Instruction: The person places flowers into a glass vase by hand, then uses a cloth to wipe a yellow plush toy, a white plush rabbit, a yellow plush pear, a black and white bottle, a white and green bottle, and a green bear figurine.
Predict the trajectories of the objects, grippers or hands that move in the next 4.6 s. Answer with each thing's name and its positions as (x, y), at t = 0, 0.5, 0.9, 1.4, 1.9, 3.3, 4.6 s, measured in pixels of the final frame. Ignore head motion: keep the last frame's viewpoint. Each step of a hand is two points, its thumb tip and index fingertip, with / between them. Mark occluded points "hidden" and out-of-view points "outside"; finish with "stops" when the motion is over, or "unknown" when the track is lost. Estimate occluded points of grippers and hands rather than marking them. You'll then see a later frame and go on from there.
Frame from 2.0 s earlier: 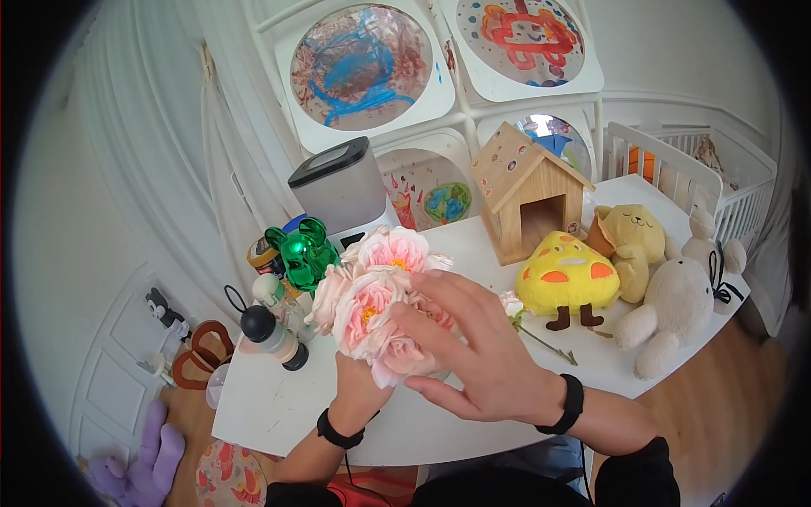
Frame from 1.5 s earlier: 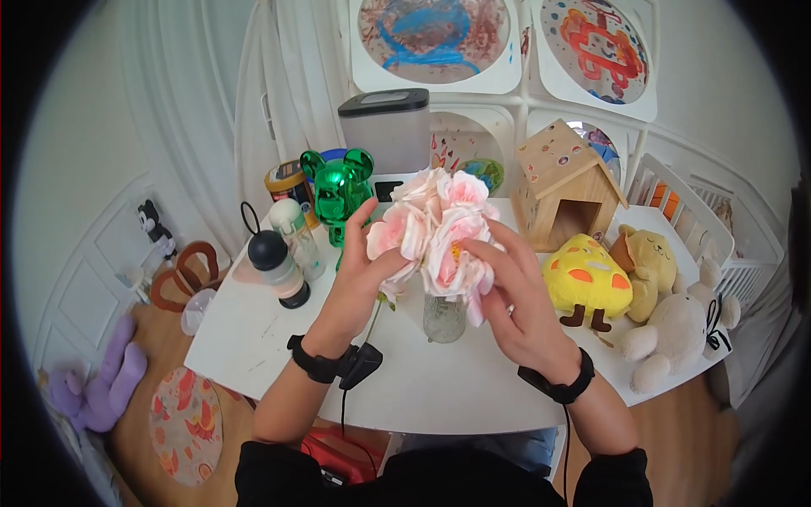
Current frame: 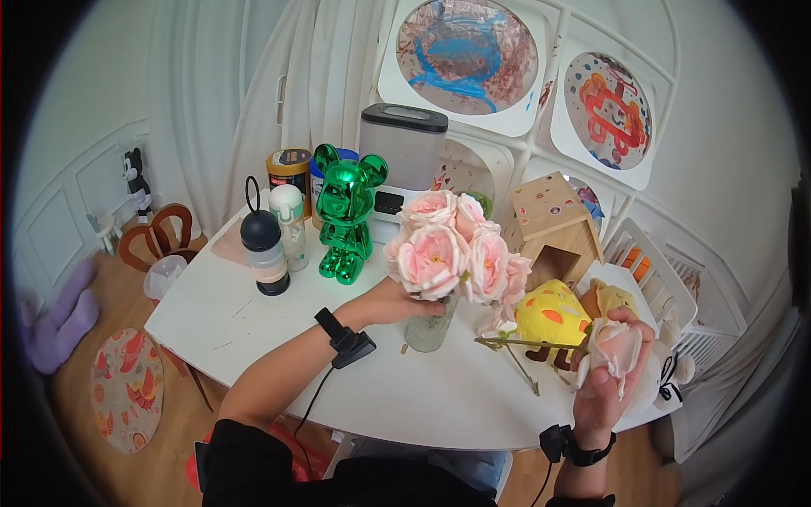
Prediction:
clear glass vase: (428, 326) (434, 350) (439, 345) (432, 349) (431, 337) stops
bunch of pink roses: (454, 251) (470, 277) (471, 270) (452, 270) (459, 268) (456, 278) (471, 253)
pink rose with stem: (608, 351) (651, 351) (649, 354) (657, 352) (679, 312) (450, 218) hidden
left hand: (445, 313)/(452, 279) (456, 321)/(457, 284) (457, 315)/(461, 285) (447, 324)/(453, 301) (402, 254)/(377, 210) (431, 266)/(428, 243) (431, 288)/(449, 273)
right hand: (605, 373)/(624, 321) (644, 382)/(670, 329) (637, 387)/(659, 338) (645, 383)/(666, 334) (677, 343)/(697, 288) (462, 236)/(461, 206) (485, 283)/(481, 263)

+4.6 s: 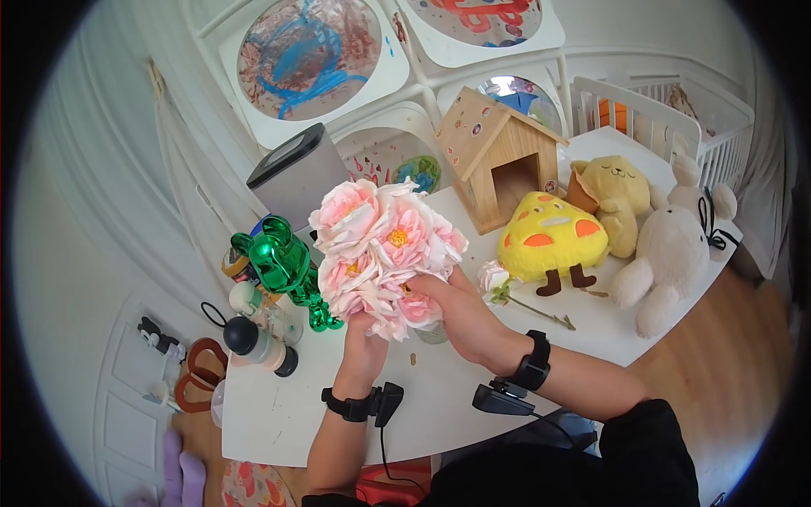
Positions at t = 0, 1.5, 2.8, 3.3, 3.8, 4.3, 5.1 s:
clear glass vase: (432, 333) (432, 333) (433, 342) (429, 342) (427, 340) (431, 352) (427, 342)
bunch of pink roses: (383, 253) (377, 255) (396, 263) (395, 257) (360, 248) (366, 233) (378, 249)
pink rose with stem: (497, 281) (497, 281) (564, 200) (575, 253) (420, 278) (392, 295) (414, 287)
left hand: (368, 311)/(386, 279) (367, 309)/(367, 273) (422, 315)/(407, 280) (400, 302)/(399, 278) (392, 288)/(395, 264) (396, 294)/(397, 273) (387, 289)/(399, 267)
right hand: (406, 280)/(407, 251) (416, 273)/(407, 254) (553, 240)/(561, 214) (547, 318)/(577, 254) (422, 323)/(420, 298) (421, 343)/(394, 325) (434, 324)/(418, 314)

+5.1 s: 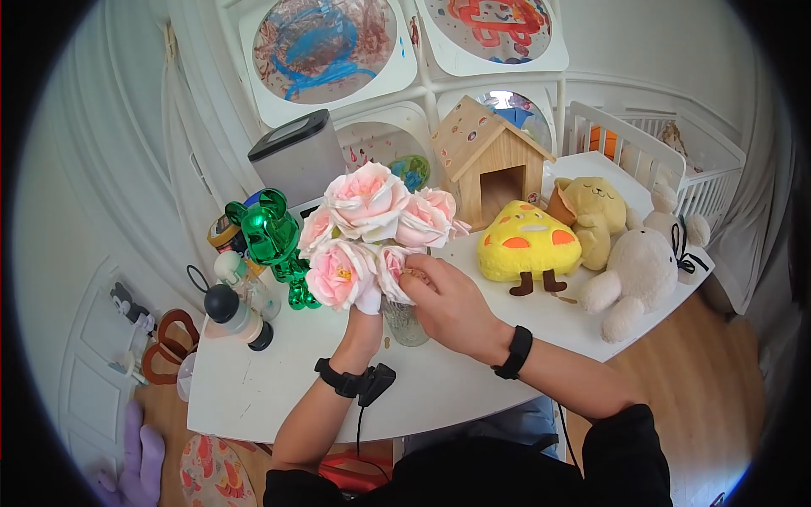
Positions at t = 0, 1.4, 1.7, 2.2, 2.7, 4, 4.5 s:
clear glass vase: (405, 323) (416, 328) (416, 328) (416, 328) (416, 328) (402, 316) (403, 294)
bunch of pink roses: (370, 231) (404, 235) (406, 235) (385, 240) (387, 244) (384, 233) (385, 211)
left hand: (375, 268)/(387, 250) (371, 258)/(406, 217) (371, 254)/(400, 200) (349, 245)/(306, 199) (338, 275)/(343, 247) (306, 273)/(307, 245) (374, 259)/(375, 238)
right hand: (416, 303)/(404, 290) (418, 275)/(405, 256) (425, 272)/(407, 254) (451, 238)/(469, 197) (447, 240)/(448, 212) (406, 311)/(412, 263) (388, 284)/(390, 254)

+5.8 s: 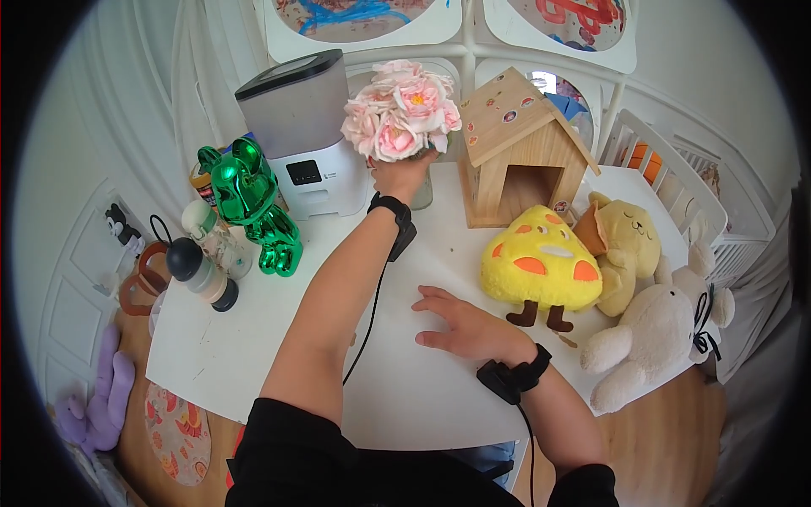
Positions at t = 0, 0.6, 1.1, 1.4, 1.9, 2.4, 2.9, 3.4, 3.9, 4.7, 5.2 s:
clear glass vase: (417, 190) (410, 185) (414, 179) (413, 177) (411, 174) (413, 175) (414, 179) (415, 179) (411, 174) stops
pink ribbed cloth: (167, 286) (167, 286) (167, 286) (167, 286) (167, 286) (167, 286) (167, 286) (167, 286) (167, 286) (167, 286) (181, 268)
left hand: (431, 156)/(399, 143) (420, 153)/(395, 133) (429, 147)/(408, 130) (426, 148)/(400, 125) (418, 154)/(406, 143) (420, 155)/(406, 144) (423, 156)/(406, 142) (425, 159)/(404, 143) (403, 190)/(395, 185) (199, 346)/(199, 339) (198, 285)/(195, 281)
right hand: (422, 341)/(417, 311) (422, 341)/(415, 312) (421, 341)/(417, 314) (423, 341)/(417, 311) (423, 342)/(417, 312) (421, 340)/(416, 312) (423, 339)/(416, 312) (423, 337)/(415, 310) (424, 339)/(417, 313) (413, 350)/(398, 324) (423, 340)/(405, 316)

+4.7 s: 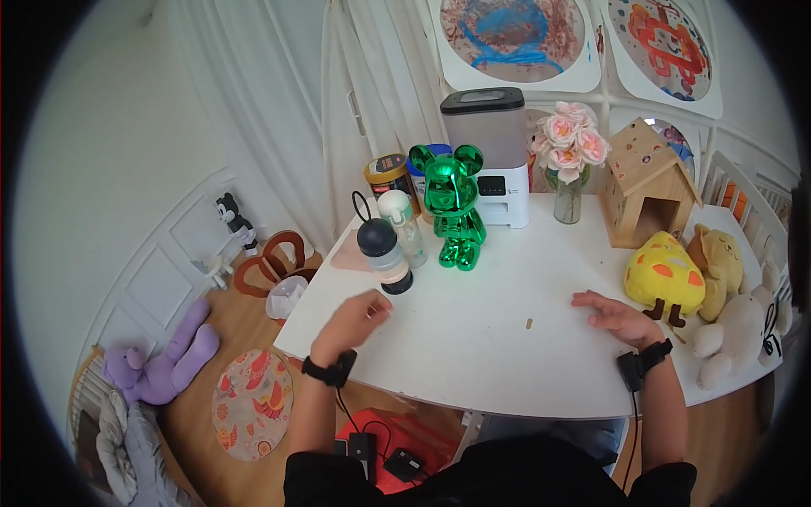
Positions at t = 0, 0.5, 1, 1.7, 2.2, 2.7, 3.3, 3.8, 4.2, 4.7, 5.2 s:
pink ribbed cloth: (347, 253) (346, 251) (337, 234) (636, 298) (656, 279) (681, 295) (689, 306) (642, 287) (642, 258) (604, 212) (582, 257)
yellow plush dog: (716, 267) (716, 267) (716, 267) (716, 267) (716, 267) (716, 267) (760, 176) (586, 310) (578, 300) (589, 296) (531, 335)
left hand: (385, 313)/(385, 308) (359, 270)/(355, 266) (294, 198)/(300, 198) (630, 272)/(627, 260) (624, 280)/(622, 271) (702, 276)/(717, 242) (745, 177)/(741, 167) (549, 344)/(555, 330) (550, 249)/(556, 264) (586, 307)/(605, 249) (571, 313)/(585, 269)
right hand: (588, 324)/(574, 307) (594, 318)/(578, 303) (581, 306)/(564, 293) (625, 295)/(609, 281) (670, 263)/(652, 252) (698, 268)/(682, 254) (703, 273)/(687, 260) (646, 272)/(631, 260) (638, 261)/(621, 260) (624, 202)/(606, 202) (580, 305)/(569, 243)

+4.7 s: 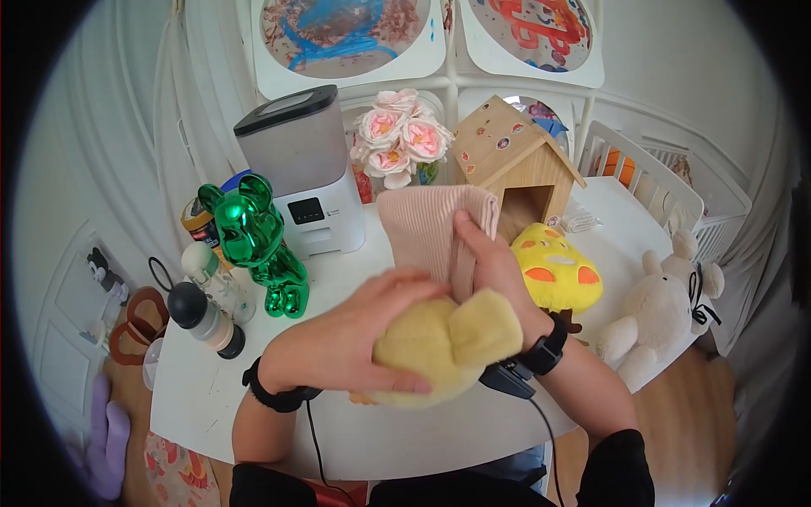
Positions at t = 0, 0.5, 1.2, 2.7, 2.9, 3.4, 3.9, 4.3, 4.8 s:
pink ribbed cloth: (433, 234) (382, 347) (391, 348) (478, 333) (498, 298) (509, 314) (437, 331) (425, 350) (416, 354)
yellow plush dog: (433, 349) (367, 408) (362, 397) (415, 356) (413, 357) (414, 353) (395, 361) (374, 393) (365, 391)
left hand: (423, 379)/(440, 290) (405, 385)/(416, 321) (399, 381)/(414, 332) (398, 388)/(417, 318) (402, 389)/(426, 316) (400, 382)/(418, 312) (398, 378)/(414, 313) (405, 380)/(413, 333) (404, 385)/(428, 332)
right hand: (467, 213)/(442, 214) (414, 376)/(368, 308) (429, 396)/(374, 339) (466, 365)/(463, 318) (485, 342)/(479, 286) (520, 330)/(501, 288) (446, 377)/(422, 324) (430, 395)/(389, 338) (423, 401)/(383, 337)

